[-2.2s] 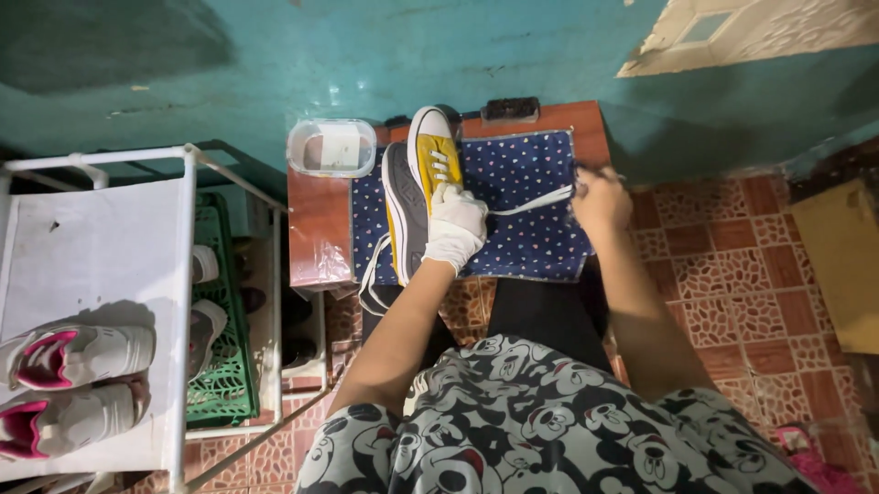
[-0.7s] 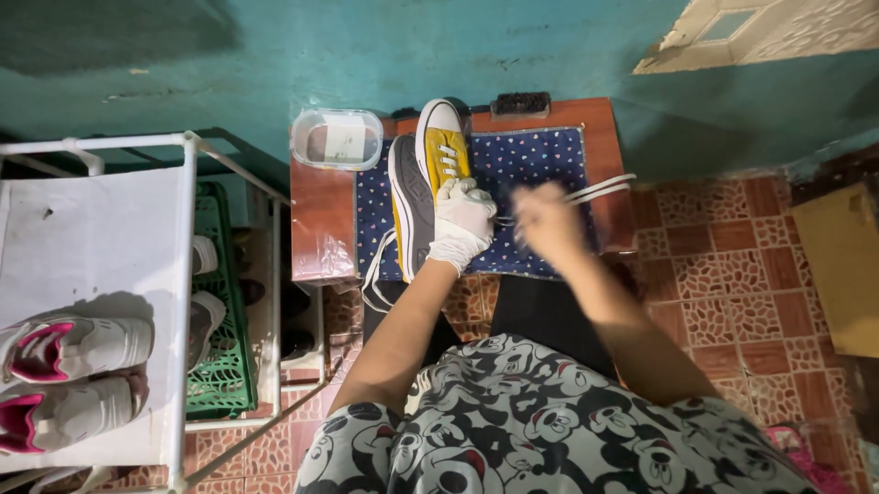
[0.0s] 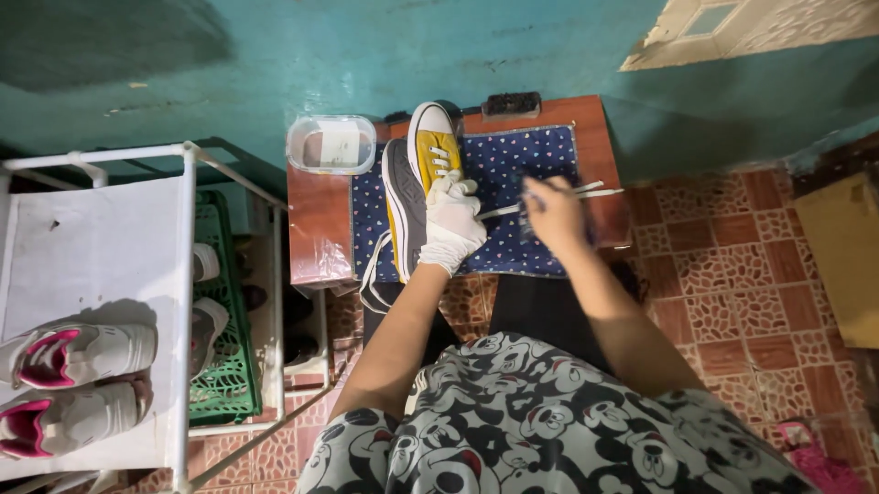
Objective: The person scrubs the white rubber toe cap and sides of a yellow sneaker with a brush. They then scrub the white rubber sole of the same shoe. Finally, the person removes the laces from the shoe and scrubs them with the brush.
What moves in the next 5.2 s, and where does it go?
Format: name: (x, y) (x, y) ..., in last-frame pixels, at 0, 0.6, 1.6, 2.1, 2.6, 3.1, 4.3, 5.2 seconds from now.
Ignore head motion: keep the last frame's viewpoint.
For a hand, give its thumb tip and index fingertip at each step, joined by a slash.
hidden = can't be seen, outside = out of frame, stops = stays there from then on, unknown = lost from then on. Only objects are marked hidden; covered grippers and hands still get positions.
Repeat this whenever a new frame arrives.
small dark scrubbing brush: (530, 200) (511, 208) (597, 182) (571, 199) (496, 228) (600, 181) (556, 199) (584, 183)
right hand: (526, 200)/(523, 184) (518, 213)/(507, 199) (595, 196)/(590, 178) (571, 215)/(561, 190) (498, 237)/(486, 217) (597, 198)/(594, 180) (553, 214)/(546, 189) (578, 188)/(578, 175)

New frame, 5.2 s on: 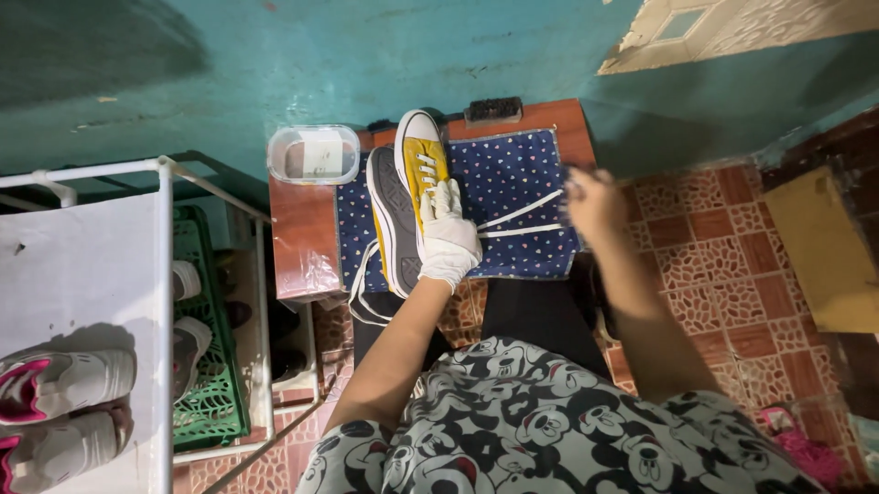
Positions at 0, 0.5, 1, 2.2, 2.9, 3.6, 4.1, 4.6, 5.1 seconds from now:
small dark scrubbing brush: (571, 185) (568, 203) (560, 227) (465, 221) (494, 207) (477, 210) (483, 193) (543, 179) (507, 206)
left hand: (473, 229)/(462, 214) (474, 231)/(464, 217) (473, 229)/(464, 215) (439, 230)/(435, 186) stops
right hand: (566, 191)/(565, 177) (568, 213)/(562, 193) (561, 235)/(546, 216) (470, 229)/(453, 213) (496, 215)/(482, 194) (484, 222)/(471, 198) (496, 211)/(487, 189) (543, 186)/(532, 170) (508, 214)/(498, 202)

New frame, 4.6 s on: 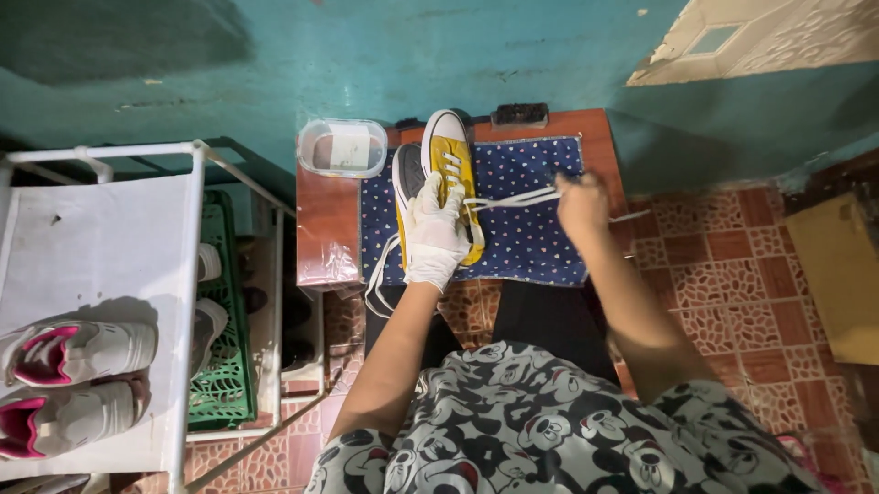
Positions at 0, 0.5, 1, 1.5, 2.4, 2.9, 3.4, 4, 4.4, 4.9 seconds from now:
small dark scrubbing brush: (566, 184) (528, 207) (497, 218) (541, 188) (525, 215) (564, 221) (533, 217) (534, 225) (623, 165) (618, 181)
left hand: (466, 221)/(455, 185) (461, 224)/(458, 189) (463, 226)/(460, 187) (467, 221)/(455, 181) (460, 227)/(460, 190) (536, 221)/(534, 185) (500, 229)/(497, 226) (507, 247)/(503, 247) stops
right hand: (565, 191)/(555, 175) (529, 216)/(520, 203) (501, 223)/(489, 210) (543, 208)/(533, 179) (531, 233)/(513, 212) (570, 240)/(558, 209) (545, 231)/(532, 205) (549, 231)/(526, 213) (617, 191)/(612, 166) (613, 201)/(609, 174)

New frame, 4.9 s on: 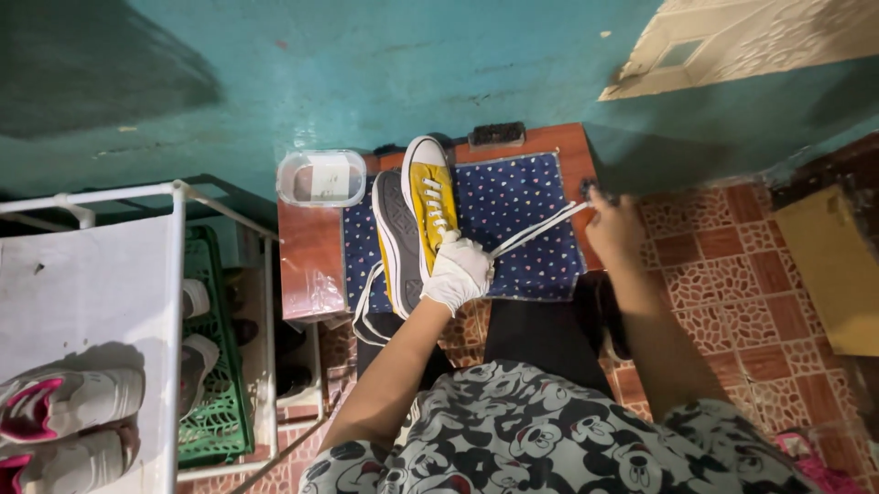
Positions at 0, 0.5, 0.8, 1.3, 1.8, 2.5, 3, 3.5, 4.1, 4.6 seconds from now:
small dark scrubbing brush: (595, 196) (580, 210) (508, 250) (516, 234) (573, 205) (512, 255) (522, 243) (592, 206) (537, 212) (516, 226)
left hand: (492, 269)/(481, 268) (492, 269)/(482, 267) (488, 264)/(482, 263) (487, 263)/(481, 264) (486, 266)/(480, 267) (484, 263)/(480, 266) (484, 261)/(480, 264) (500, 263)/(492, 233) (433, 259)/(422, 214) (433, 260)/(423, 215)
right hand: (592, 217)/(586, 190) (574, 231)/(565, 205) (525, 259)/(505, 233) (535, 245)/(514, 224) (571, 229)/(560, 199) (524, 267)/(503, 249) (540, 254)/(516, 229) (592, 221)/(593, 192) (532, 234)/(520, 202) (521, 242)/(504, 224)

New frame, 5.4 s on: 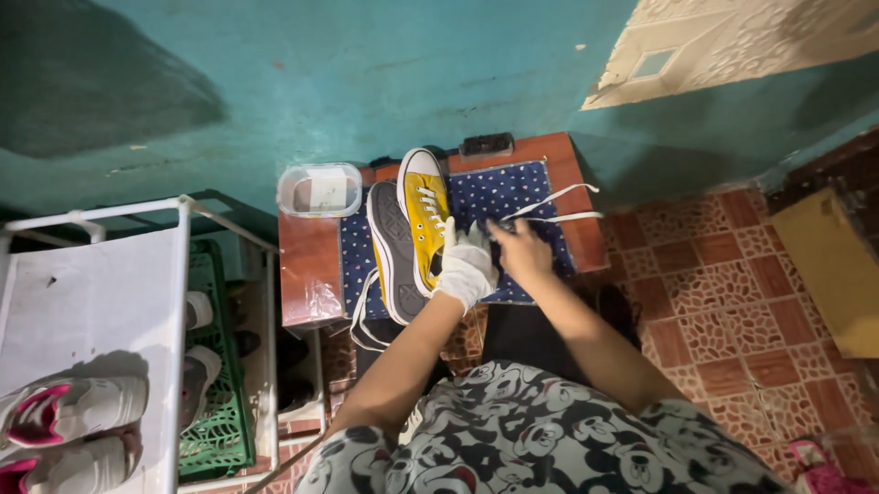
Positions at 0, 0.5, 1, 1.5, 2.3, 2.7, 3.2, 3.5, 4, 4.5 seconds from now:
small dark scrubbing brush: (500, 231) (505, 231) (543, 203) (581, 175) (535, 214) (582, 195) (550, 226) (581, 194) (569, 202) (565, 217)
left hand: (492, 270)/(488, 235) (479, 257)/(480, 260) (479, 270)/(478, 274) (482, 269)/(478, 269) (485, 266)/(477, 266) (481, 271)/(478, 268) (474, 272)/(451, 268) (481, 281)/(461, 279) (485, 285)/(474, 287) (479, 286)/(475, 283)
right hand: (509, 248)/(489, 220) (525, 246)/(510, 223) (550, 229)/(540, 199) (583, 200)/(573, 174) (541, 229)/(530, 207) (582, 220)/(573, 194) (555, 247)/(536, 222) (583, 213)/(573, 189) (573, 224)/(560, 198) (565, 236)/(553, 212)

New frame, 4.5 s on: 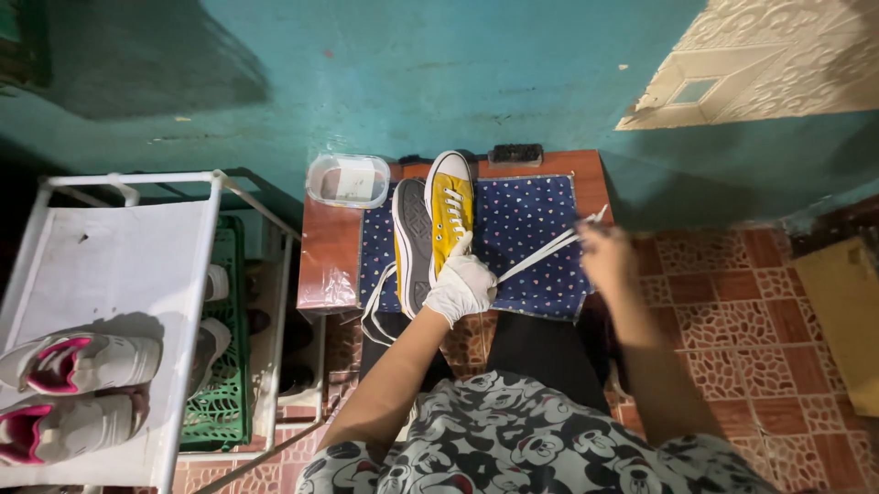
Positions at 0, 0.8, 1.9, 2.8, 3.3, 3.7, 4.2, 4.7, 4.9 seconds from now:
yellow sneaker with white laces: (452, 220) (460, 219) (545, 227) stops
yellow sneaker with white laces: (413, 247) (413, 247) (413, 247) (479, 239) (485, 246) (481, 244) (481, 242) (485, 246) (491, 249)
small dark scrubbing brush: (588, 232) (514, 267) (638, 267) (577, 267) (567, 267) (538, 294) (497, 264) (533, 266) (536, 266)
left hand: (494, 290)/(490, 287) (457, 266)/(444, 221) (490, 274)/(492, 237) (510, 292)/(497, 254) (480, 265)/(467, 259) (476, 272)/(468, 284) (459, 278)/(456, 278) (495, 274)/(458, 241) (493, 268)/(476, 254)
right hand: (586, 250)/(576, 225) (519, 284)/(499, 259) (638, 277)/(646, 256) (576, 279)/(582, 255) (565, 283)/(568, 258) (518, 304)/(526, 279) (502, 283)/(495, 265) (545, 279)/(543, 266) (548, 278)/(544, 267)

